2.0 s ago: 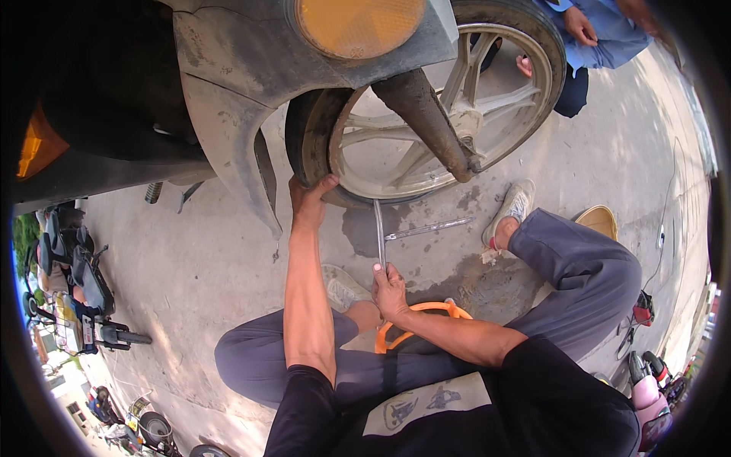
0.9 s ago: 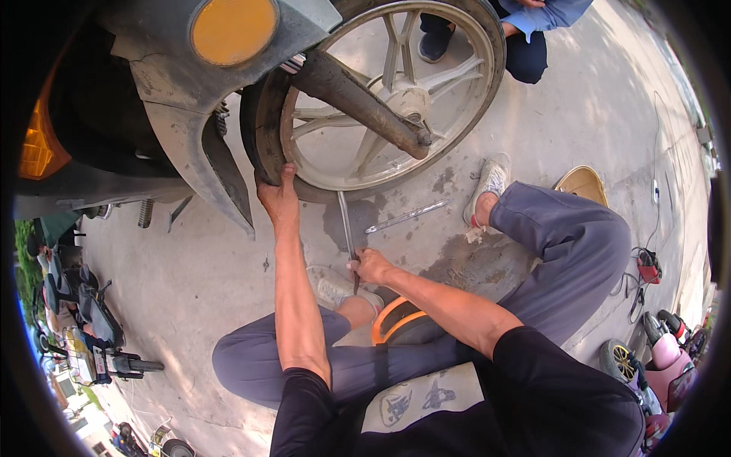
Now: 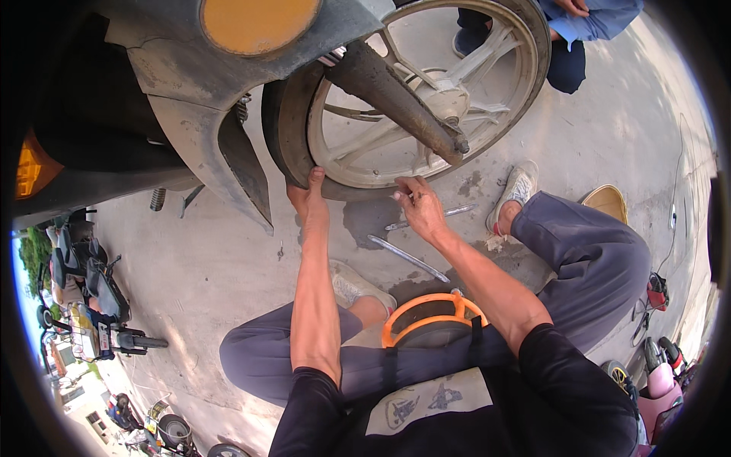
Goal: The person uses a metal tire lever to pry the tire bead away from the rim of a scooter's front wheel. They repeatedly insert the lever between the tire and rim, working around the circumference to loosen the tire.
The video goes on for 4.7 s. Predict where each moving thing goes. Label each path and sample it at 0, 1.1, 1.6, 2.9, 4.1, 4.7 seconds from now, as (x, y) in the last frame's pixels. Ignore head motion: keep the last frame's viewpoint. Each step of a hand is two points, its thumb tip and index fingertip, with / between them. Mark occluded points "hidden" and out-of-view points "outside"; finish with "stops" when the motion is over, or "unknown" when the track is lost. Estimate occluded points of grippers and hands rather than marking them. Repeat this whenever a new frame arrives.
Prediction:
scooter front wheel with tire: (434, 101) (421, 102) (414, 99) (424, 99) (428, 94) (429, 96)
left hand: (317, 166)/(301, 156) (318, 173)/(303, 165) (315, 167)/(259, 161) (321, 137)/(260, 135) (308, 132)/(297, 126) (310, 149)/(301, 134)
right hand: (398, 198)/(398, 186) (384, 196)/(386, 192) (479, 151)/(469, 156) (470, 46)/(466, 37) (336, 137)/(335, 135) (342, 143)/(341, 141)

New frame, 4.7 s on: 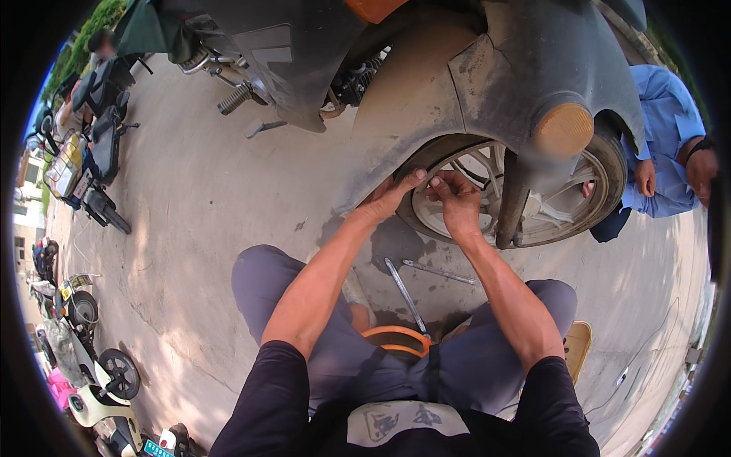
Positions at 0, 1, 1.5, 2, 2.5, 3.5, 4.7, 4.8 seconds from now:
scooter front wheel with tire: (520, 192) (506, 194) (521, 194) (514, 191) (506, 199) (514, 192) stops
left hand: (424, 171)/(410, 150) (437, 186)/(433, 163) (422, 185)/(394, 160) (410, 190)/(397, 163) (403, 194)/(395, 164) (424, 180)/(406, 152) (434, 161)/(410, 136) (442, 160)/(417, 133)
right hand: (434, 179)/(432, 177) (482, 159)/(467, 153) (436, 176)/(431, 181) (421, 194)/(422, 189) (421, 211)/(422, 195) (413, 196)/(423, 170) (444, 189)/(453, 168) (455, 212)/(460, 194)

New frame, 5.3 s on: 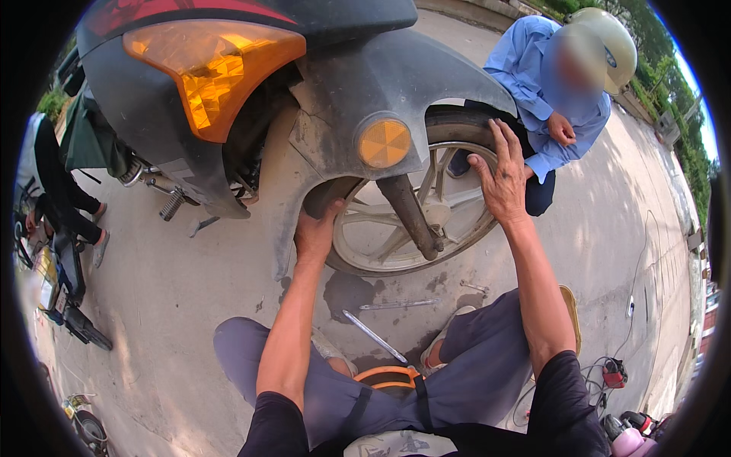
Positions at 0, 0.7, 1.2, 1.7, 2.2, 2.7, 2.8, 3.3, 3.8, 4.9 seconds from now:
long steel tire lever: (375, 336) (375, 336) (375, 336) (375, 336) (375, 336) (375, 336) (375, 336) (375, 336) (368, 330) (366, 318)
left hand: (342, 202)/(311, 188) (329, 201)/(299, 185) (335, 247)/(302, 225) (344, 245)/(304, 241) (327, 249)/(305, 234) (327, 247)/(310, 229) (326, 247)/(309, 230) (331, 231)/(308, 212) (348, 217)/(322, 198) (338, 226)/(314, 212)
right hand: (474, 157)/(494, 125) (496, 153)/(503, 144) (482, 156)/(512, 129) (490, 184)/(498, 161) (416, 278)/(410, 273) (404, 316)/(401, 310) (403, 324)/(401, 319) (366, 323)/(371, 314) (386, 347)/(388, 340) (377, 332)/(380, 334)

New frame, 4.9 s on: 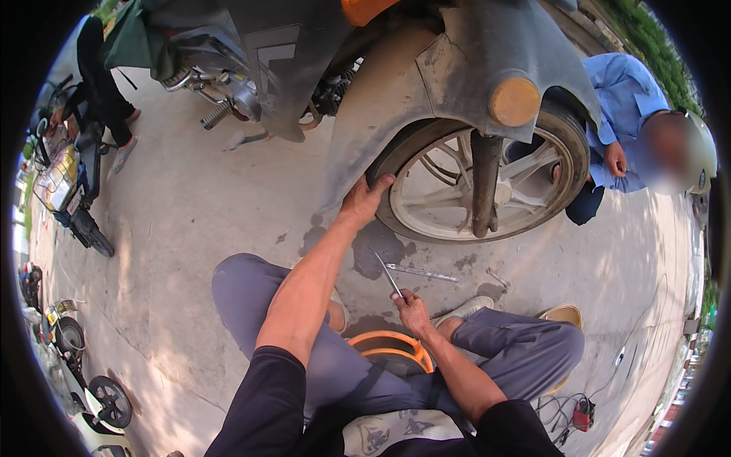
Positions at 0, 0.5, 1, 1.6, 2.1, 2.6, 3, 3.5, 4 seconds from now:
long steel tire lever: (389, 278) (390, 295) (386, 305) stops
left hand: (395, 176)/(371, 157) (408, 172)/(377, 151) (404, 189)/(377, 161) (398, 188)/(374, 168) (410, 179)/(380, 151) (406, 175)/(392, 163) (410, 172)/(397, 159) (406, 179)/(397, 162) (406, 187)/(384, 164)
right hand: (396, 295)/(397, 298) (401, 306)/(405, 305) (411, 183)/(410, 176) (407, 202)/(407, 200) (397, 179)/(409, 159) (454, 132)/(464, 117) (436, 144)/(450, 127) (423, 157)/(450, 138) (399, 177)/(415, 163)

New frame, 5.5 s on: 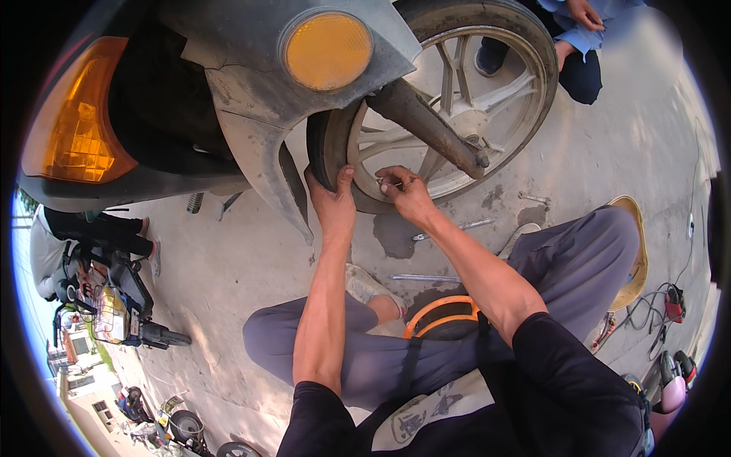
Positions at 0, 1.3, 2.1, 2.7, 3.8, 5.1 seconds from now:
scooter front wheel with tire: (457, 120) (455, 124) (437, 127) (437, 128) (461, 113) (451, 117)
left hand: (351, 165)/(323, 157) (340, 174)/(315, 168) (340, 200)/(335, 194) (355, 206)/(350, 208) (386, 235)/(367, 222) (353, 181)/(334, 168)
right hand: (382, 185)/(379, 178) (388, 192)/(385, 181) (399, 200)/(402, 197) (409, 200)/(412, 202) (441, 179)/(440, 172) (437, 193)/(436, 192)

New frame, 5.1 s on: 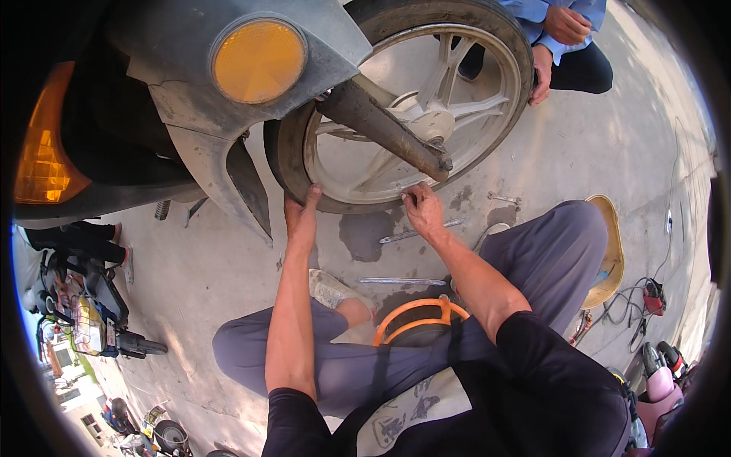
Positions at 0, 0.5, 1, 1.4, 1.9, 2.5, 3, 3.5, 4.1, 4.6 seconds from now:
small metal valve nut: hidden hidden hidden hidden hidden hidden (346, 231) (361, 176) (356, 174) (353, 174)
left hand: (320, 185)/(302, 172) (321, 180)/(297, 164) (326, 176)/(302, 163) (326, 177)/(282, 167) (304, 269)/(297, 264) (306, 257)/(298, 256) (342, 231)/(343, 232) (327, 193)/(297, 186) (327, 189)/(302, 180) (326, 188)/(303, 180)
right hand: (407, 196)/(406, 195) (415, 217)/(417, 224) (378, 204)/(379, 201) (380, 206)/(387, 192) (383, 221)/(389, 188) (398, 219)/(404, 188) (362, 240)/(347, 228) (367, 177)/(365, 179) (364, 173)/(362, 174) (356, 170)/(353, 173)

